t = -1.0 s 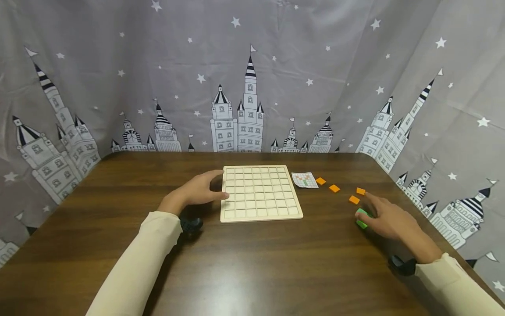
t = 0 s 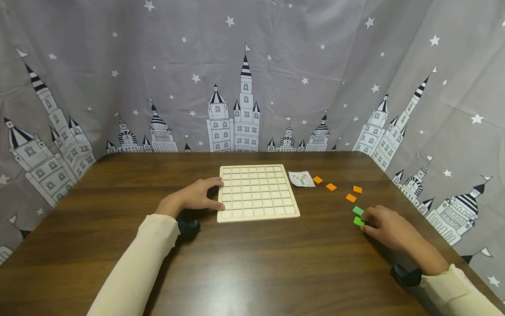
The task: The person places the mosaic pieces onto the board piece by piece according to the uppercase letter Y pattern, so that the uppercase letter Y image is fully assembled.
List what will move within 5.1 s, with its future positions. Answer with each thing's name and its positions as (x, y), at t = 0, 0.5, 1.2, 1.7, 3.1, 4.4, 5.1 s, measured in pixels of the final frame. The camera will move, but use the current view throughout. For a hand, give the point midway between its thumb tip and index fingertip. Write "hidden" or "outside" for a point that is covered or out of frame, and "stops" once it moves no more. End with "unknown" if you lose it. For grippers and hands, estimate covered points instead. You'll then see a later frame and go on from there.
lime green square tile: (359, 221) (348, 227) (278, 198) (261, 201) stops
green square tile: (366, 216) (366, 216) (366, 216) (366, 216) (366, 216) (366, 216) (323, 199)
right hand: (352, 226) (340, 230) (270, 201) (252, 202) (250, 206) unknown

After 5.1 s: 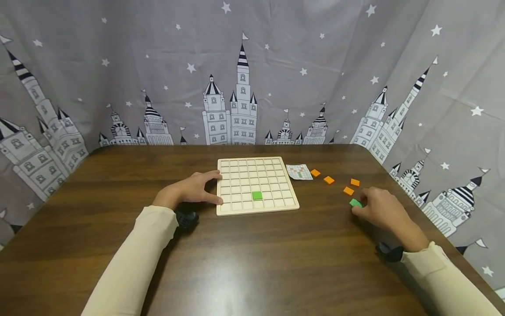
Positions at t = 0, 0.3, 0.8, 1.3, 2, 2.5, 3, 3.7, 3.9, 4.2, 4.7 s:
green square tile: (320, 193) (303, 186) (253, 187) stops
green square tile: (355, 204) (355, 204) (355, 204) (355, 204) (355, 204) (355, 204) (354, 203) (353, 203) (342, 192) (287, 171) (253, 180)
right hand: (344, 206) (293, 188) (245, 189) (244, 190) (245, 189) (257, 181) (338, 200) (342, 204) (324, 191) (280, 174) (241, 180)

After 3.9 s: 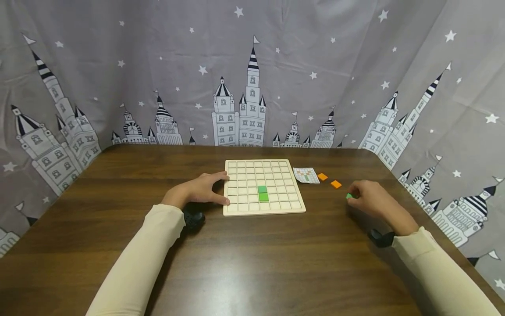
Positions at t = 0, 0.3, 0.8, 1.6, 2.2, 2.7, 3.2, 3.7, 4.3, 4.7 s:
green square tile: (350, 197) (294, 174) (260, 182) stops
orange square tile: hidden hidden hidden hidden hidden (355, 197) (301, 182) (247, 168) (239, 174) (239, 174)
right hand: (332, 195) (287, 176) (249, 181) (249, 182) (300, 180) (345, 198) unknown

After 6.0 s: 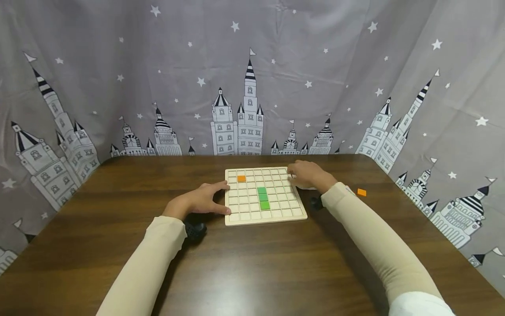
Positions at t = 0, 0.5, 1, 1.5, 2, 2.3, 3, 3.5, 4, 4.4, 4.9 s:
orange square tile: (322, 181) (321, 182) (322, 185) (304, 171) (258, 172) (251, 179) (250, 183) stops
right hand: (277, 177) (309, 185) (315, 187) (293, 173) (248, 176) (240, 184) (240, 187) (240, 186) (239, 184) (270, 172) (328, 177)

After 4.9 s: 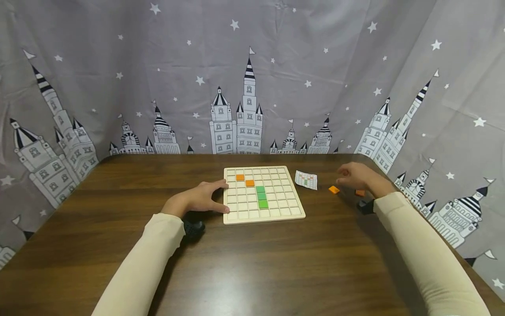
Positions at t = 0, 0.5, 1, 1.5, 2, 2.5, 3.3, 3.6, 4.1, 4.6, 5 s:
orange square tile: (360, 192) (359, 191) (359, 191) (350, 180) (315, 169) (271, 173) (267, 182) stops
right hand: (326, 177) (351, 192) (348, 193) (339, 182) (306, 171) (263, 175) (258, 183) (258, 183) (258, 183) (266, 175) (304, 176)

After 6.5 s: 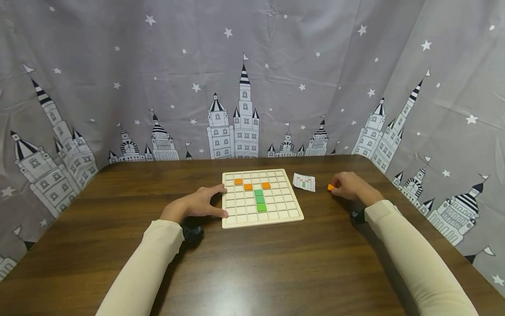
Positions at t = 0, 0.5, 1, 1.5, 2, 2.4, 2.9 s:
orange square tile: (331, 187) (295, 176) (273, 180) (273, 179) (273, 180) (272, 179) hidden
right hand: (322, 189) (286, 178) (265, 180) stops

